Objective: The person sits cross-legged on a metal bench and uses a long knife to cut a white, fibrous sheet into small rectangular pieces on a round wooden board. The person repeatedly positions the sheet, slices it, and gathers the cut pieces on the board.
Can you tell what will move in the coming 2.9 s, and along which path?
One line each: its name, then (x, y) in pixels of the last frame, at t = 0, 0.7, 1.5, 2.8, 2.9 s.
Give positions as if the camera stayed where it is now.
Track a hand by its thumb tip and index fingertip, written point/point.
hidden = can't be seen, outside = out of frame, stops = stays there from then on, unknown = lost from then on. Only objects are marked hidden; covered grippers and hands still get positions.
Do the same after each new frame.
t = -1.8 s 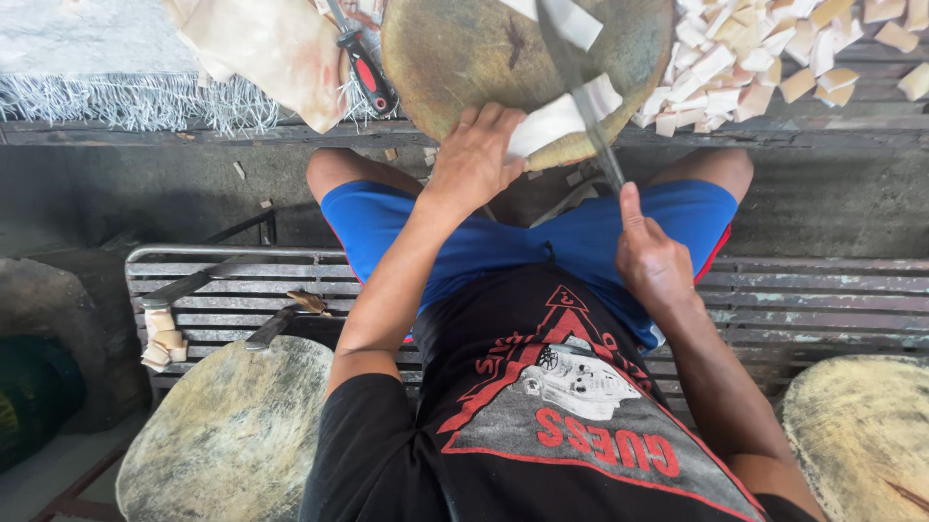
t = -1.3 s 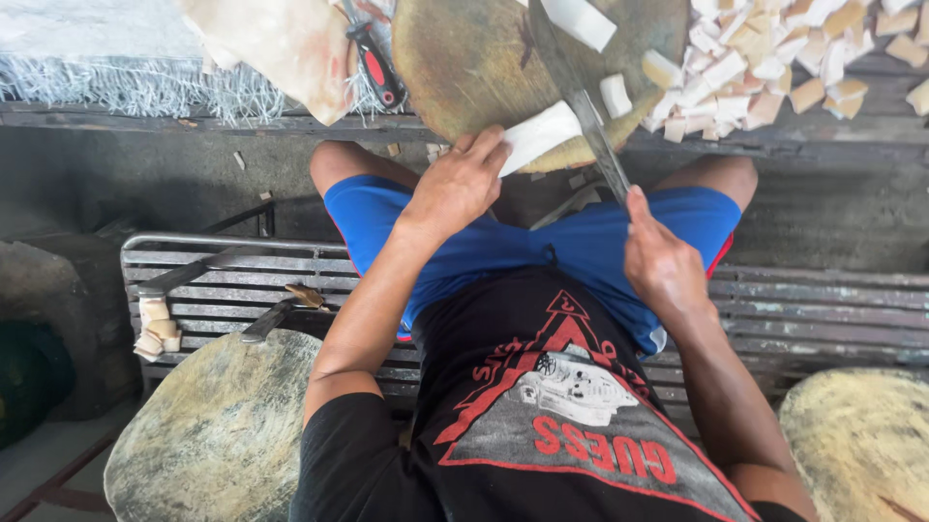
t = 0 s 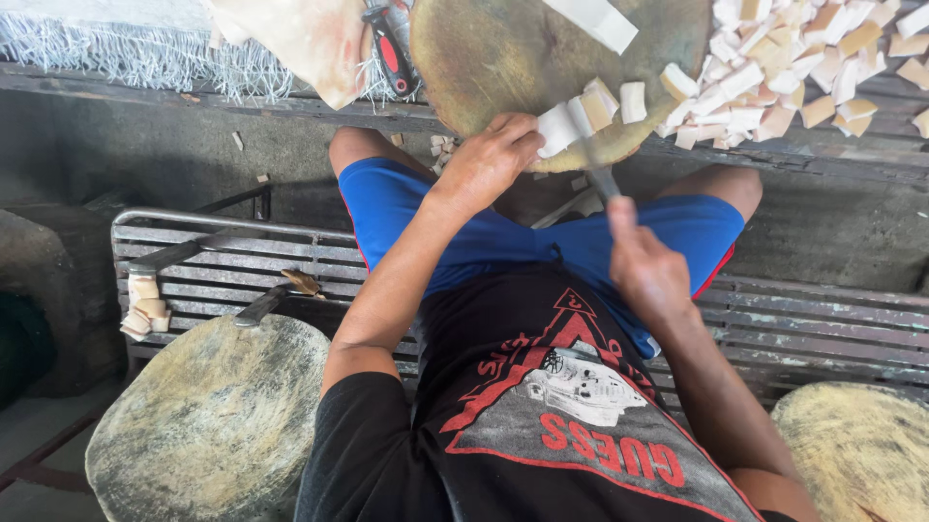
long knife: (586, 138) (591, 121) (772, 72) (621, 128) (659, 126)
white strip: (595, 17) (595, 17) outside (598, 124) (581, 128)
left hand: (533, 158)/(537, 142) (510, 125)/(504, 108) (583, 32)/outside (557, 151)/(558, 125) (558, 150)/(559, 125)
right hand: (631, 235)/(638, 196) (632, 237)/(644, 193) (754, 180)/(785, 138) (657, 253)/(668, 208) (672, 251)/(691, 209)

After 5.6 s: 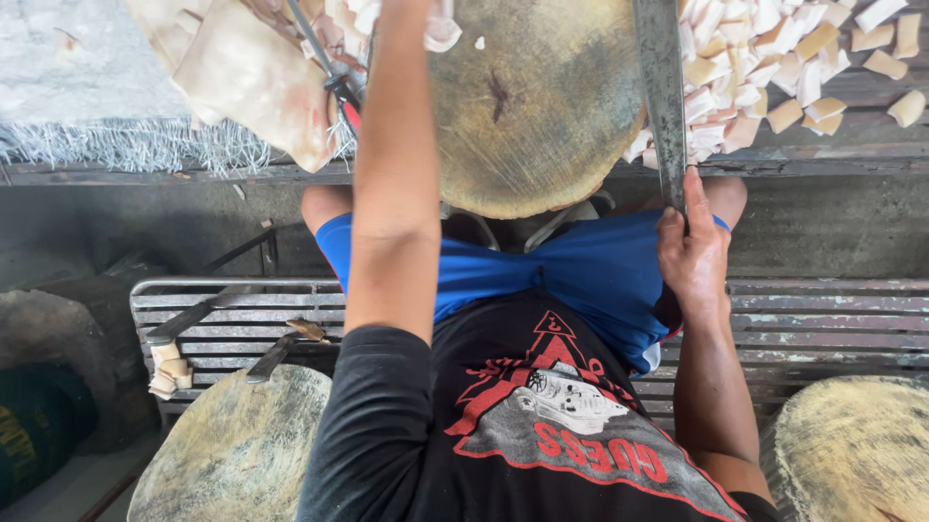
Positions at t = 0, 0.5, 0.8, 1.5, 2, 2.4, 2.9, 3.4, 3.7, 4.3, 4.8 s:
long knife: (663, 101) (749, 114) (697, 116) (627, 154) (570, 192) (552, 196) (508, 170) (506, 192) (526, 180) (485, 158) (595, 186)
large white sheet: hidden hidden (570, 92) (540, 139) (526, 165) (517, 167) (487, 172) (469, 166) (521, 144) stops
square white sheet piece: hidden hidden hidden hidden hidden hidden hidden hidden (350, 255) (363, 248) (323, 186)
right hand: (677, 210)/(697, 165) (718, 217)/(756, 170) (687, 237)/(714, 191) (664, 260)/(675, 222) (646, 294)/(648, 254) (635, 292)/(624, 251) (590, 260)/(585, 218) (603, 255)/(600, 239) (606, 270)/(609, 223) (568, 255)/(566, 208) (645, 295)/(657, 252)

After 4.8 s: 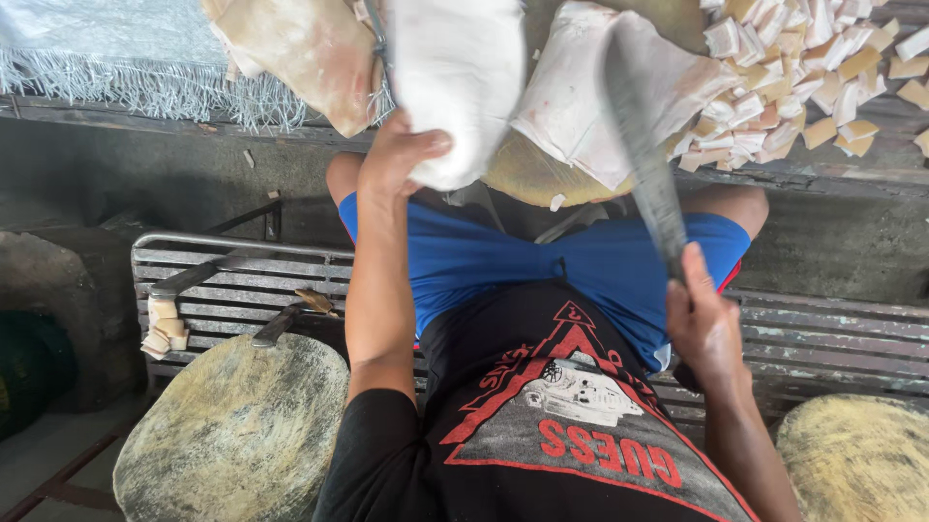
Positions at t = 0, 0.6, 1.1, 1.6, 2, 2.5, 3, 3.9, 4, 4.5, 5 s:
long knife: (649, 167) (663, 72) (731, 135) (640, 88) (610, 106) (540, 78) (581, 43) (767, 89) (756, 92) (665, 60) (596, 16)
honing steel with red and black handle: (382, 46) (382, 46) (382, 46) (382, 46) (382, 46) (585, 112) (480, 86) (311, 67) stops
large white sheet: (607, 94) (607, 94) (607, 94) (607, 94) (607, 94) (607, 94) (607, 94) (569, 95) (566, 95) (334, 34) (273, 18)
square white sheet piece: (457, 90) (474, 140) (437, 130) stops
left hand: (445, 139)/(444, 97) (561, 95)/(533, 35) (556, 150)/(537, 116) (596, 206)/(581, 173) (604, 211)/(592, 179) (572, 202)/(568, 188) (539, 158)/(531, 141) unknown
right hand: (675, 286)/(693, 243) (658, 137)/(693, 79) (682, 239)/(720, 190) (655, 148)/(672, 119) (658, 191)/(673, 170) (566, 173)/(581, 136) (593, 138)/(608, 122) (670, 226)/(691, 198) (666, 227)/(686, 202) (620, 191)/(629, 163) (581, 154)/(581, 144)

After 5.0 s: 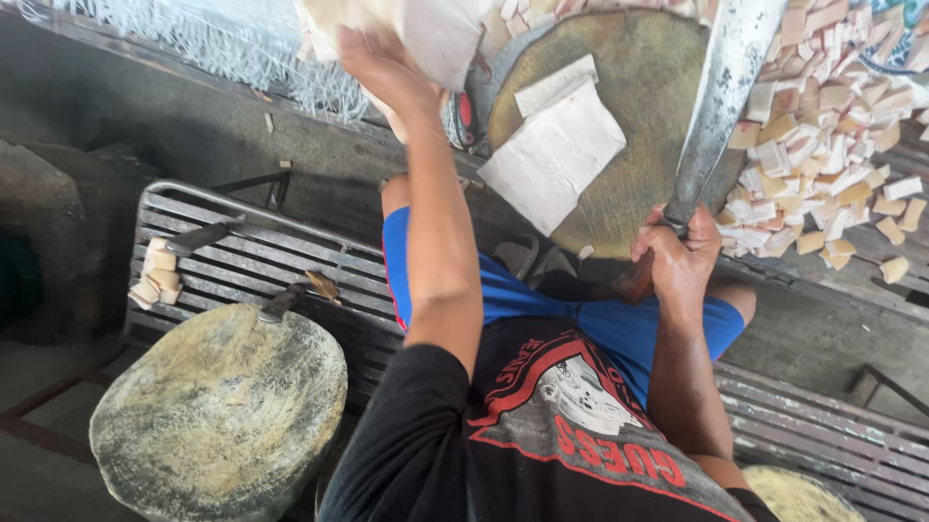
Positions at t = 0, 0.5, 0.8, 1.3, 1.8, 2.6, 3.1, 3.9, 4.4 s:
long knife: (716, 116) (671, 115) (734, 132) (909, 250) (914, 279) (910, 281) (868, 243) (786, 277) (689, 236)
honing steel with red and black handle: (462, 101) (451, 73) (444, 54) (729, 328) (722, 400) (644, 421) (717, 399) (664, 367) (742, 317)
large white sheet: (440, 36) (458, 50) stops
left hand: (363, 47)/(349, 35) (480, 82)/(458, 80) (447, 57)/(456, 75) (612, 268)/(613, 249) (611, 308)/(604, 287) (543, 345)/(542, 325) (602, 308)/(588, 291) (552, 321)/(550, 305) (635, 279)/(623, 267)
right hand: (653, 226)/(657, 218) (632, 231)/(641, 213) (665, 246)/(671, 231) (819, 262)/(820, 262) (768, 296)/(758, 318) (878, 301)/(876, 294) (707, 332)/(714, 336) (804, 310)/(804, 296) (652, 324)/(652, 324)

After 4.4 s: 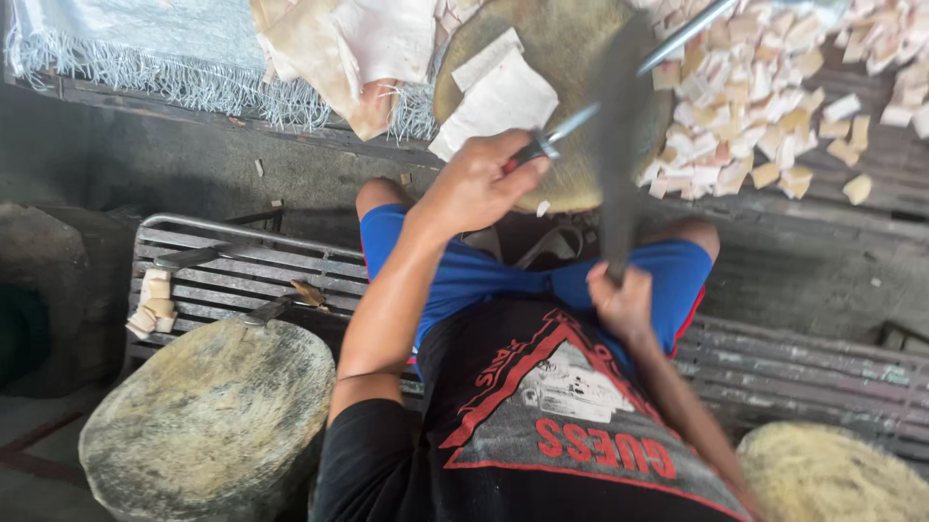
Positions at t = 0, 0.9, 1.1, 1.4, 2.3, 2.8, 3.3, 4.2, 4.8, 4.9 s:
long knife: (620, 152) (667, 107) (813, 120) (600, 83) (696, 9) (615, 77) (622, 112) (709, 129) (757, 124) (893, 211)
honing steel with red and black handle: (578, 120) (550, 132) (564, 157) (487, 92) (508, 63) (405, 25) (411, 42) stops
square white sheet piece: (498, 109) (498, 109) (498, 109) (498, 109) (498, 109) (498, 109) (512, 105) (594, 143) (586, 147) (586, 145)
left hand: (550, 173)/(543, 169) (522, 188)/(514, 173) (523, 203)/(520, 186) (480, 158)/(481, 152) (483, 134)/(483, 122) (425, 46)/(392, 49) (488, 144)/(472, 135) (569, 108)/(566, 105) (549, 134)/(543, 128) (550, 132)/(544, 125)
right hand: (611, 251)/(613, 252) (617, 247)/(618, 256) (695, 206)/(694, 221) (616, 202)/(621, 208) (617, 127)/(616, 141) (607, 184)/(596, 190) (617, 199)/(613, 205) (688, 243)/(730, 201) (727, 246)/(774, 212) (763, 254)/(845, 242)

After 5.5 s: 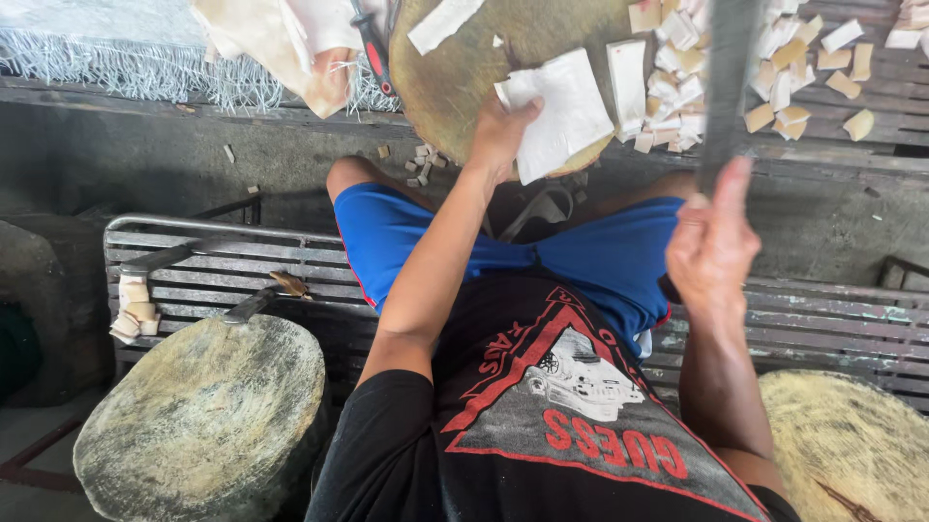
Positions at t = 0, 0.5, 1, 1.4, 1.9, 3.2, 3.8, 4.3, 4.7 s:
long knife: (730, 80) (591, 91) (582, 90) (835, 193) (630, 84) (567, 122) (593, 96) (570, 119) (555, 112)
square white sheet piece: (559, 113) (539, 117) (550, 113) (549, 113) (531, 120) (515, 81) (548, 125) (536, 137) (532, 138)
left hand: (536, 100)/(527, 85) (513, 107)/(502, 82) (522, 103)/(505, 84) (520, 104)/(507, 84) (517, 109)/(507, 94) (519, 93)/(501, 73) (533, 153)/(530, 114) (522, 161)/(519, 137) (519, 170)/(514, 134)
right hand: (706, 207)/(751, 167) (630, 229)/(637, 184) (615, 214)/(625, 169) (698, 214)/(773, 188) (644, 211)/(670, 164) (626, 221)/(621, 175) (622, 210)/(638, 161) (619, 235)/(624, 192) (604, 243)/(606, 195)

